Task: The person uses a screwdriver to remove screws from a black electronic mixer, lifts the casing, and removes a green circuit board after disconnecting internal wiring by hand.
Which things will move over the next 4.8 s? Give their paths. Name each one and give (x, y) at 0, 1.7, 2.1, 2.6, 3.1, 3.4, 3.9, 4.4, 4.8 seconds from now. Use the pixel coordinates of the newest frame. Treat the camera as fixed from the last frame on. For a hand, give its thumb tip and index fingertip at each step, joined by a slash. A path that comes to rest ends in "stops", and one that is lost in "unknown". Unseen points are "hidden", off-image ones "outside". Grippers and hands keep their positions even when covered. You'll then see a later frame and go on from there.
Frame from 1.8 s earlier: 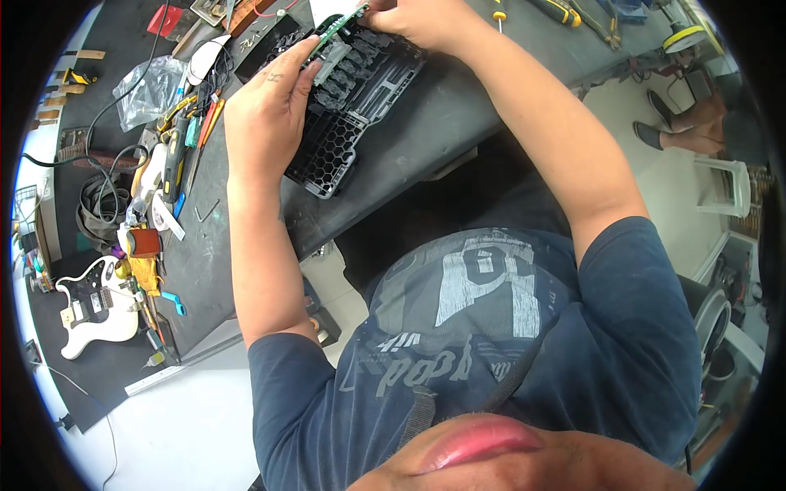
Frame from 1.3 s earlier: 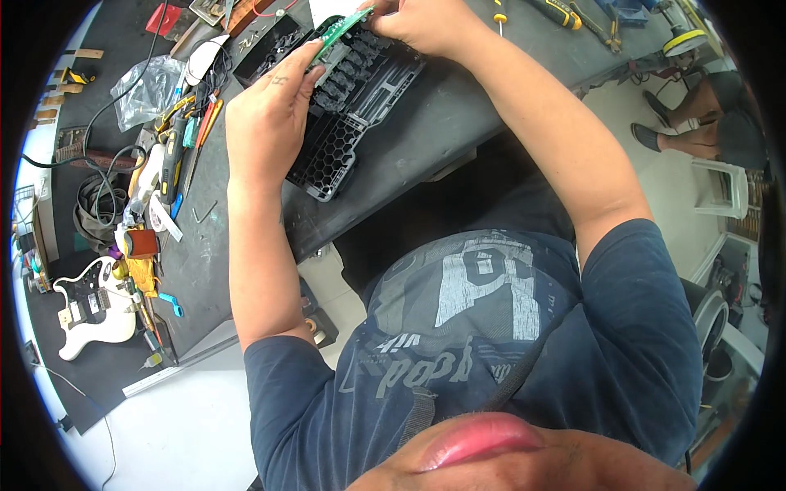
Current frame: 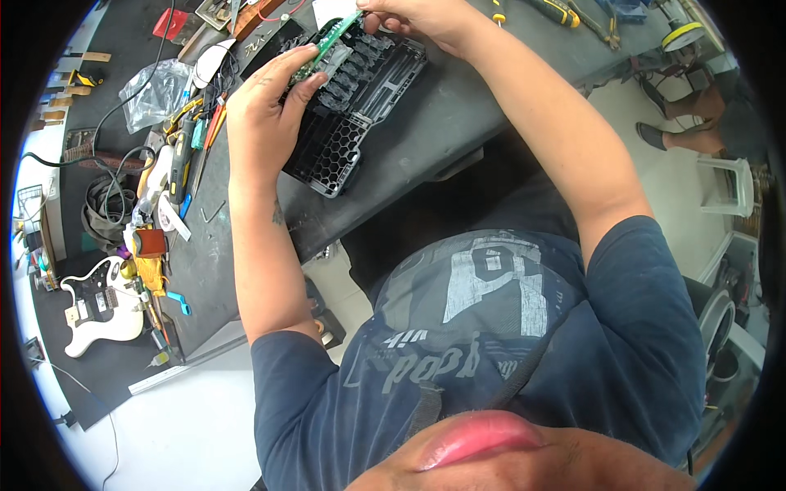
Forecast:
green circuit board: (329, 43) (338, 50) (339, 70) (344, 65) (337, 65) (337, 60) (337, 65) (333, 68) (343, 67)
left hand: (322, 71)/(313, 48) (334, 76)/(327, 48) (291, 102)/(276, 65) (335, 112)/(295, 68) (325, 114)/(318, 91) (330, 112)/(325, 105) (335, 120)/(328, 113) (331, 118)/(324, 109) (347, 139)/(341, 129)
right hand: (363, 4)/(365, 18) (345, 3)/(346, 23) (357, 31)/(357, 39) (367, 21)/(365, 22) (368, 52)/(328, 14) (385, 63)/(336, 13) (394, 77)/(340, 26) (380, 66)/(347, 25) (398, 73)/(342, 21)

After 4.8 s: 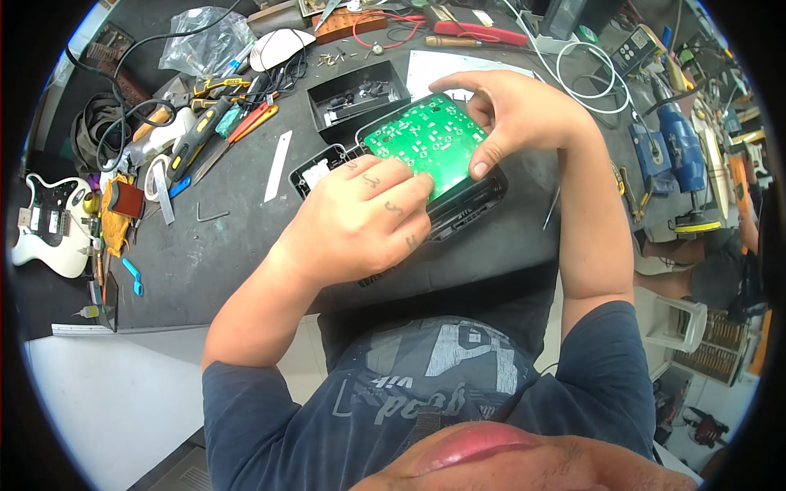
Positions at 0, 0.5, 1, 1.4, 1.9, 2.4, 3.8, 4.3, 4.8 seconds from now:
green circuit board: (429, 144) (440, 154) (429, 129) (416, 123) (416, 134) (414, 117) (447, 156) (445, 161) (445, 164)
left hand: (403, 216)/(407, 207) (405, 227)/(405, 216) (379, 160)/(379, 152) (364, 151)/(366, 140) (387, 176)/(392, 125) (374, 142)/(379, 126) (396, 211)/(412, 198) (383, 199)/(383, 113) (409, 216)/(402, 133)
right hand: (474, 178)/(437, 90) (446, 120)/(452, 102) (447, 97)/(451, 107) (449, 94)/(446, 97) (450, 104)/(448, 101) (469, 80)/(458, 86) (467, 139)/(462, 95) (474, 154)/(466, 104) (509, 185)/(468, 101)

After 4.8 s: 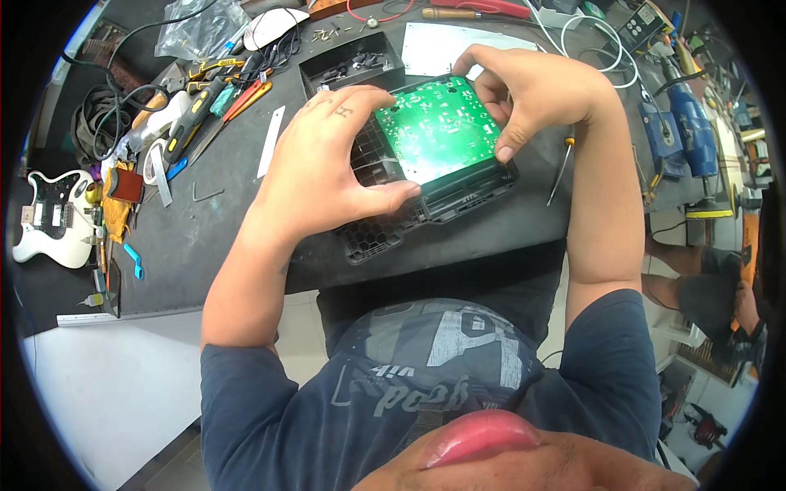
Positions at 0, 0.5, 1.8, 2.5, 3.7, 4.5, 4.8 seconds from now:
green circuit board: (438, 130) (439, 124) (426, 117) (424, 87) (415, 88) (358, 66) (365, 64)
black plastic mixer casing: (408, 191) (408, 191) (408, 191) (408, 191) (408, 191) (377, 161) (388, 156)
gray ribbon cable with white connector: hidden hidden hidden (343, 141) (344, 139) (290, 116) (304, 118)
left hand: (402, 183)/(392, 99) (396, 173)/(393, 102) (392, 158)/(408, 140) (350, 105)/(358, 77) (355, 109)/(368, 92) (292, 82)/(306, 79) (283, 73)/(314, 60)
right hand: (507, 153)/(463, 70) (505, 148)/(462, 70) (464, 161)/(424, 75) (452, 95)/(441, 78) (470, 87)/(452, 72) (438, 61)/(436, 48) (438, 59)/(431, 45)

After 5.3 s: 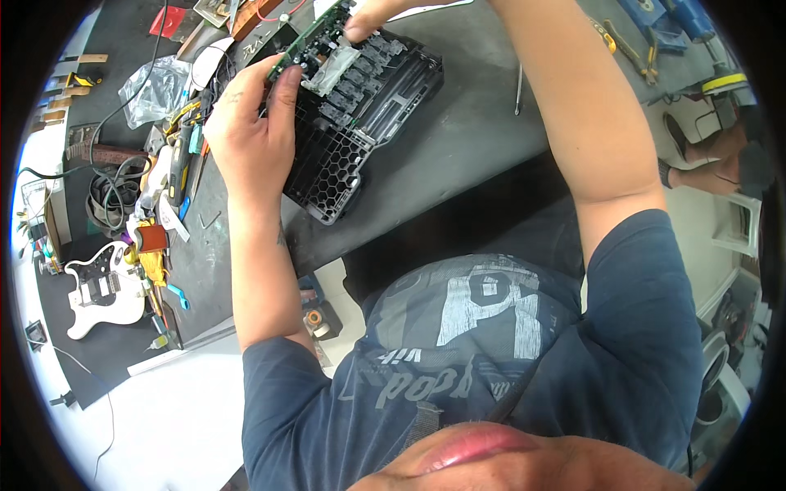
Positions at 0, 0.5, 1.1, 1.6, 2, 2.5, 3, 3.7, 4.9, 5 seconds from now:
green circuit board: (311, 41) (311, 48) (304, 50) (312, 55) (337, 49) (324, 57) (324, 57) (324, 57) (319, 64) (325, 57)
black plastic mixer casing: (346, 123) (346, 123) (346, 123) (324, 128) (315, 135) (333, 149) (327, 150) (327, 153) (344, 121) (344, 121)
gray ribbon cable with white connector: hidden hidden (263, 135) (263, 135) (263, 135) (282, 165) (276, 164) (279, 166) (205, 91) (208, 81)
left hand: (297, 67)/(283, 55) (291, 83)/(279, 72) (231, 104)/(240, 88) (254, 170)/(266, 149) (255, 158)/(260, 123) (266, 157)/(270, 118) (272, 169)/(270, 130) (268, 173)/(267, 133) (325, 83)/(302, 53) (325, 77)/(308, 53)
right hand: (351, 14)/outside outside/(345, 1) outside/(337, 0) (353, 0)/(336, 3) (383, 11)/outside (305, 156)/(293, 142) (304, 160)/(301, 142) (301, 155)/(303, 147) (227, 89)/(248, 58) (228, 78)/(251, 49)

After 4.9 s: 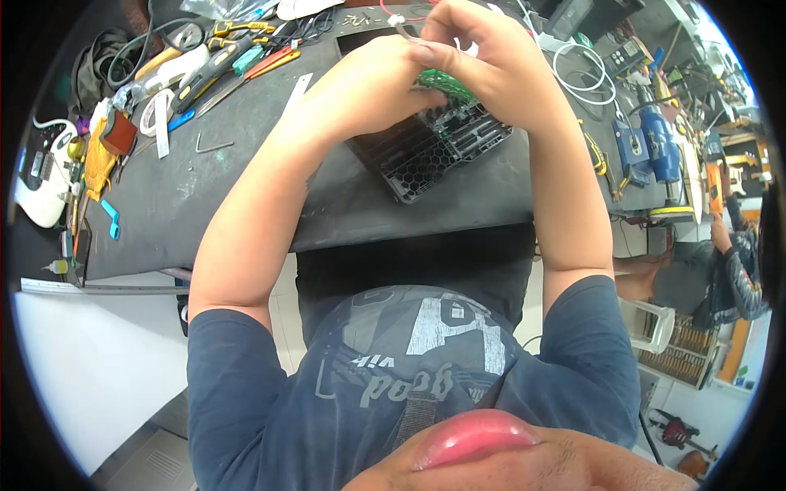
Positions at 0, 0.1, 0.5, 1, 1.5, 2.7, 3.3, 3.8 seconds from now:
green circuit board: (445, 83) (449, 82) (466, 85) (455, 89) (454, 76) (460, 83) (461, 79) (464, 86)
gray ribbon cable with white connector: (409, 36) (416, 32) (383, 126) (382, 148) (363, 118) (363, 91) (357, 78) (359, 84)
left hand: (434, 99)/(431, 65) (434, 94)/(432, 67) (415, 105)/(433, 94) (413, 111)/(429, 102) (409, 85)/(422, 78) (405, 80)/(415, 72) (405, 69)/(402, 59) (405, 76)/(410, 65)
right hand: (414, 50)/(439, 44) (420, 44)/(444, 41) (484, 58)/(491, 63) (482, 74)/(486, 81) (480, 57)/(493, 68) (491, 71)/(483, 78) (503, 71)/(491, 77) (507, 70)/(491, 76)

